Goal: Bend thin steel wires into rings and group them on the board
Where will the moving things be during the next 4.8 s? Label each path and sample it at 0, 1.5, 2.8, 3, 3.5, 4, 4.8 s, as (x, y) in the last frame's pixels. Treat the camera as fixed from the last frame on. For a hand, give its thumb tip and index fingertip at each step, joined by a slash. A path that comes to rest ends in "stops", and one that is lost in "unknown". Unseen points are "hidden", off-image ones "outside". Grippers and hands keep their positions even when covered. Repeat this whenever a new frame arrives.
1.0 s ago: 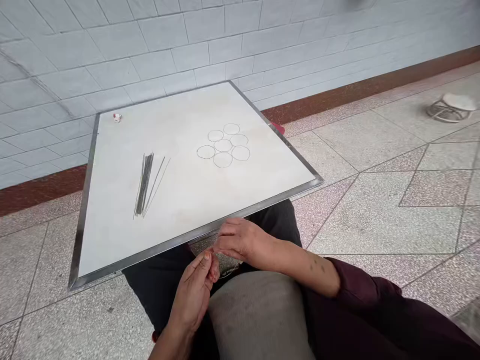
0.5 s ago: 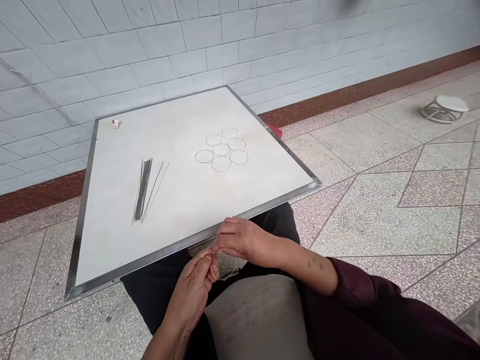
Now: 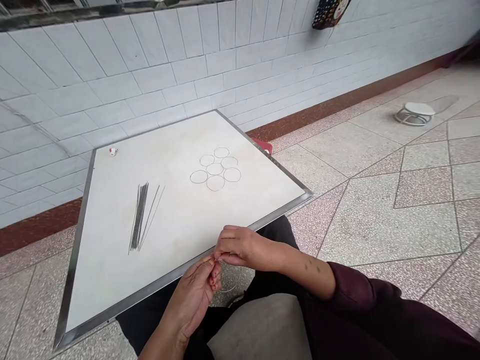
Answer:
thin steel wire ring: (232, 278) (224, 253) (216, 256) (216, 257) (216, 249) stops
left hand: (219, 258)/(220, 266) (213, 248)/(213, 256) (202, 251)/(198, 255) (204, 249)/(200, 253) (200, 258)/(196, 255) (202, 253)/(200, 253) (205, 255)/(201, 254)
right hand: (218, 260)/(217, 260) (218, 277)/(206, 232) (215, 279)/(200, 226) (216, 282)/(201, 226) (221, 297)/(214, 211) (220, 290)/(206, 224) (222, 292)/(205, 227)

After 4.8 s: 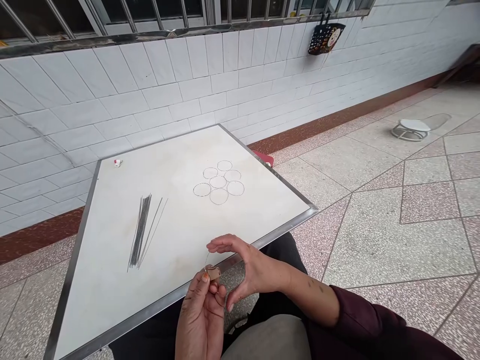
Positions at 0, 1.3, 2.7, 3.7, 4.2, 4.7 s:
thin steel wire ring: (225, 271) (226, 269) (226, 275) (215, 277) (213, 284) (210, 287)
left hand: (211, 276)/(206, 274) (210, 273)/(207, 274) (211, 277)/(209, 274) (198, 283)/(195, 285) (199, 281)/(203, 284) (192, 282)/(199, 283)
right hand: (229, 319)/(211, 245) (227, 306)/(213, 249) (229, 316)/(213, 254) (219, 313)/(222, 304) (229, 294)/(232, 291) (227, 303)/(230, 295)

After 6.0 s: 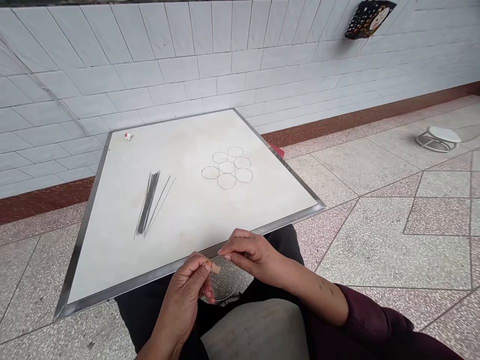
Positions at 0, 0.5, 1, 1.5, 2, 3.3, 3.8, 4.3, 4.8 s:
thin steel wire ring: (225, 281) (224, 285) (218, 278) (220, 281) (221, 271) (222, 272) (222, 269) (221, 279) (223, 285)
left hand: (212, 261)/(217, 273) (216, 264)/(215, 292) (210, 255)/(218, 269) (216, 257)/(221, 270) (211, 258)/(222, 266) (193, 244)/(223, 236) (192, 248)/(223, 240) (200, 250)/(225, 242) (206, 252)/(226, 246)
right hand: (227, 257)/(217, 257) (217, 268)/(215, 271) (222, 257)/(220, 262) (221, 259)/(218, 264) (226, 248)/(225, 254) (224, 249)/(221, 249) (227, 242)/(220, 244) (217, 256)/(215, 256) (213, 261)/(216, 261)

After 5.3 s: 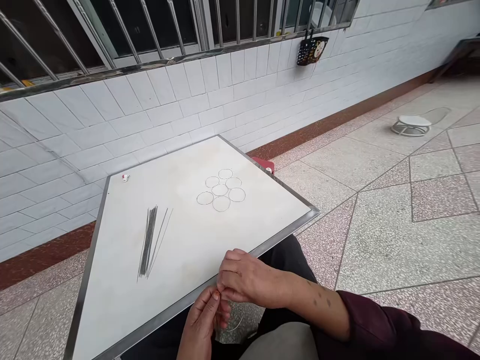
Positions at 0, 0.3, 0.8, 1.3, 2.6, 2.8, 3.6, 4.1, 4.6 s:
thin steel wire ring: (228, 309) (231, 316) (234, 317) (237, 312) (242, 313) (242, 310) (212, 277) stops
left hand: (218, 290)/(226, 301) (224, 301)/(228, 305) (226, 299)/(230, 308) (224, 300)/(224, 310) (227, 302)/(224, 316) (225, 301)/(224, 310) (204, 290)/(205, 290) (201, 293)/(203, 300) (201, 294)/(197, 293)
right hand: (221, 297)/(223, 291) (224, 306)/(225, 300) (224, 305)/(226, 299) (227, 295)/(223, 297) (227, 299)/(222, 295) (228, 304)/(220, 292) (211, 308)/(211, 300) (225, 258)/(221, 256) (219, 265)/(220, 265)

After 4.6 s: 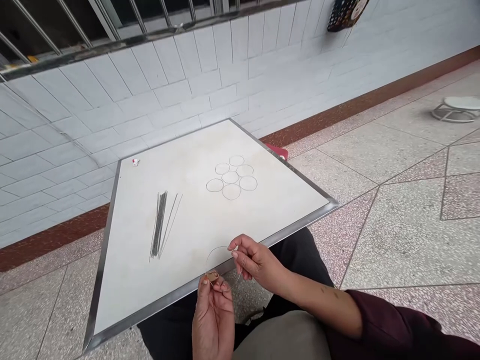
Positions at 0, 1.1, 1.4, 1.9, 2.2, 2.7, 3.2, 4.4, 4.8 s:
thin steel wire ring: (223, 267) (219, 192) (219, 187) (228, 183) (230, 181) (239, 178) stops
left hand: (210, 278)/(206, 278) (209, 189)/(210, 192) (211, 175)/(208, 174) (222, 180)/(219, 178) (225, 181)/(222, 178) (214, 184)/(218, 188) (218, 185)/(222, 186) (229, 180)/(231, 174) (228, 179)/(232, 173)
right hand: (229, 253)/(230, 253) (256, 218)/(255, 220) (258, 216)/(256, 219) (259, 218)/(257, 221) (259, 219)/(256, 222) (258, 218)/(255, 221) (243, 173)/(241, 174) (244, 174)/(244, 175) (246, 180)/(246, 181)

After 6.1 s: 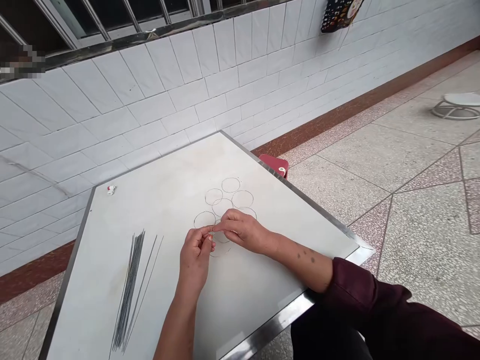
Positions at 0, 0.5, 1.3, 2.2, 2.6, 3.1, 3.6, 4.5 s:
thin steel wire ring: (223, 241) (216, 277) (224, 326) outside outside outside outside (184, 343)
left hand: (210, 234)/(214, 227) (205, 264)/(206, 253) (201, 306)/(203, 285) (202, 357)/(202, 352) (205, 359)/(200, 356) (195, 356)/(188, 358) outside outside
right hand: (226, 229)/(213, 234) (222, 260)/(209, 266) (211, 309)/(210, 311) (206, 346)/(202, 351) (206, 349)/(202, 357) (201, 323)/(197, 319) (196, 337)/(193, 339) outside

